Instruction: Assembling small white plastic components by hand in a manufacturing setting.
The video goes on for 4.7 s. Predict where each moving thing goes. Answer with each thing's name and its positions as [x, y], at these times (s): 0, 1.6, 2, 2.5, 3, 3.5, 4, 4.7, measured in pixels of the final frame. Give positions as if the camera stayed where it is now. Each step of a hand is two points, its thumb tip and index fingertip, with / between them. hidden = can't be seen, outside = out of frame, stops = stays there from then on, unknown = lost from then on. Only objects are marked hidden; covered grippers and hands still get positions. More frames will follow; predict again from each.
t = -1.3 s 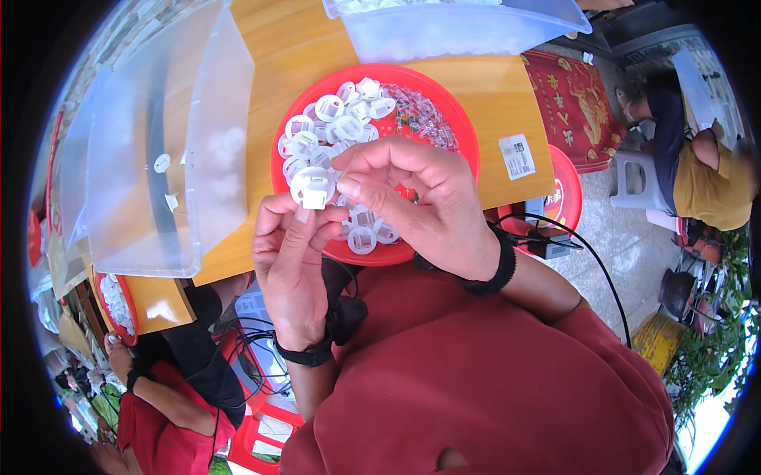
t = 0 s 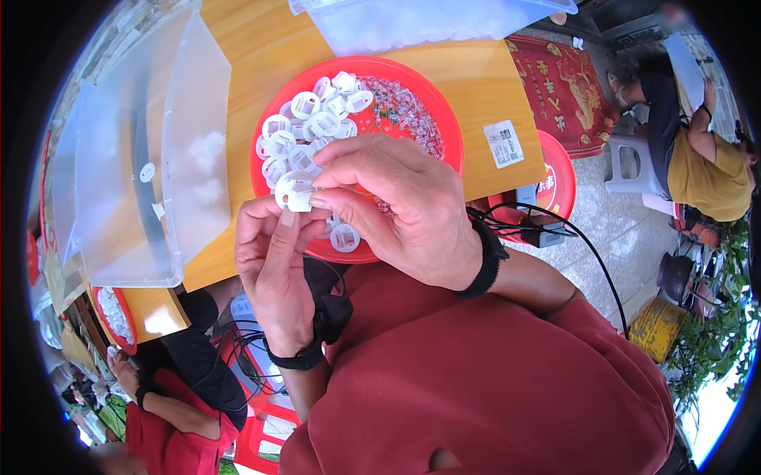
white round plastic housing: [295, 191] [291, 196] [297, 201] [312, 215] [312, 231] [309, 227] [124, 214] hidden
small clear LED with wire legs: [314, 190] [311, 194] [311, 200] [326, 227] [328, 238] [324, 234] hidden hidden
left hand: [283, 212]/[286, 197] [284, 219]/[279, 210] [290, 221]/[289, 211] [303, 233]/[296, 216] [301, 247]/[282, 228] [301, 237]/[279, 219] [132, 224]/[126, 221] [280, 212]/[264, 186]
right hand: [330, 196]/[332, 179] [328, 201]/[333, 191] [330, 206]/[333, 194] [331, 249]/[321, 202] [331, 259]/[316, 215] [327, 251]/[305, 209] [361, 173]/[366, 159] [326, 165]/[323, 159]

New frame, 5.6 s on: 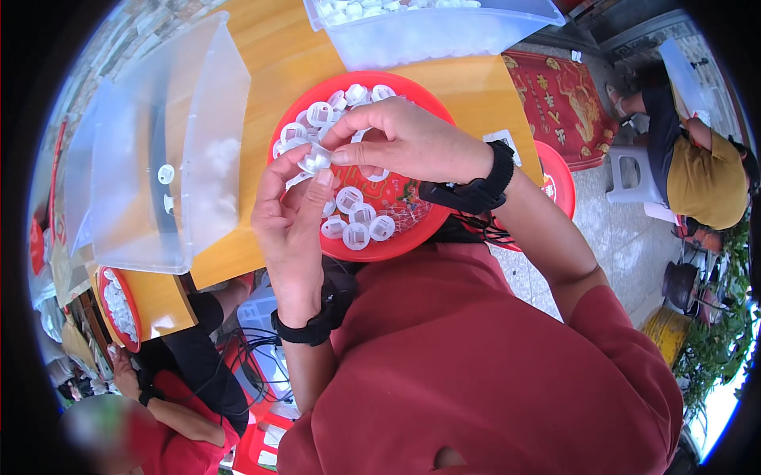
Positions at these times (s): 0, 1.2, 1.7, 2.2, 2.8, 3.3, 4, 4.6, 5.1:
white round plastic housing: [315, 160] hidden hidden hidden [374, 181] [328, 182] [319, 188] [313, 188] [310, 189]
small clear LED with wire legs: hidden [355, 150] [381, 174] [443, 134] [397, 164] [336, 171] [326, 167] [334, 185] [331, 184]
left hand: [320, 173]/[307, 148] [369, 170]/[377, 162] [377, 179]/[387, 200] [418, 192]/[409, 171] [369, 193]/[354, 163] [331, 203]/[314, 168] [319, 202]/[307, 184] [312, 208]/[306, 188] [312, 207]/[302, 191]
right hand: [340, 162]/[339, 159] [366, 151]/[361, 147] [395, 173]/[388, 164] [447, 139]/[448, 133] [407, 161]/[396, 163] [341, 173]/[334, 176] [337, 168]/[334, 165] [349, 195]/[353, 181] [348, 193]/[356, 185]

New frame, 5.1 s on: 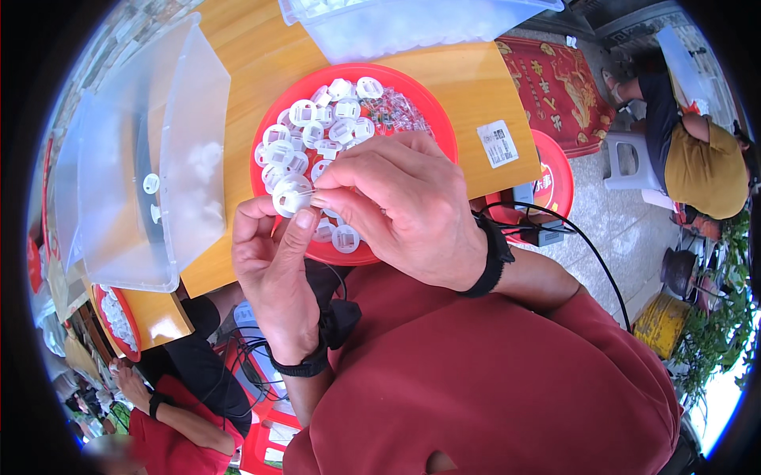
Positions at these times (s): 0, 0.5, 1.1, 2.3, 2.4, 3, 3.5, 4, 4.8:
white round plastic housing: [293, 196] [292, 197] [292, 198] [294, 194] [293, 195] [293, 196] [295, 198] [304, 195] [311, 210]
small clear LED with wire legs: [313, 191] [314, 191] [310, 191] [313, 193] [313, 192] [314, 190] [313, 190] [318, 210] [327, 218]
left hand: [295, 215]/[285, 198] [297, 211]/[285, 201] [312, 210]/[282, 201] [293, 214]/[285, 198] [294, 213]/[284, 199] [304, 211]/[283, 200] [311, 211]/[279, 202] [306, 220]/[282, 199] [305, 229]/[283, 208]
right hand: [331, 199]/[339, 192] [331, 200]/[340, 188] [326, 199]/[333, 189] [328, 205]/[334, 192] [328, 203]/[335, 190] [331, 201]/[338, 191] [329, 198]/[336, 188] [329, 223]/[329, 174] [332, 232]/[315, 190]

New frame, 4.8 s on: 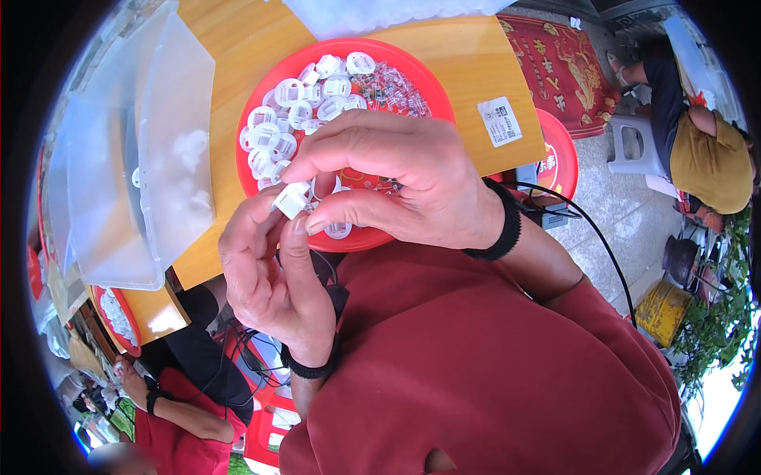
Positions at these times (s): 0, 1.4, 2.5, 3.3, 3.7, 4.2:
white round plastic housing: hidden hidden [296, 179] [341, 186] [326, 190] [307, 195]
small clear LED with wire legs: hidden hidden hidden [322, 153] [349, 160] [332, 153]
left hand: [290, 218]/[265, 196] [165, 227]/[149, 213] [288, 178]/[287, 154] [326, 172]/[339, 157] [347, 181]/[343, 174] [325, 185]/[316, 172]
right hand: [317, 221]/[294, 177] [356, 124]/[356, 117] [381, 109]/[385, 106] [324, 149]/[311, 151] [351, 152]/[356, 149] [351, 146]/[349, 136]

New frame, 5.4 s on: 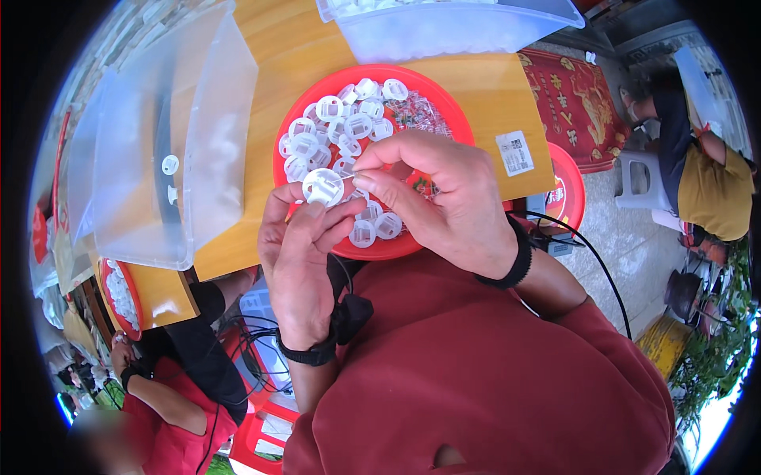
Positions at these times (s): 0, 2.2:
small clear LED with wire legs: [351, 177] [334, 179]
left hand: [310, 205]/[309, 185] [326, 199]/[295, 195]
right hand: [369, 179]/[374, 171] [361, 199]/[351, 181]

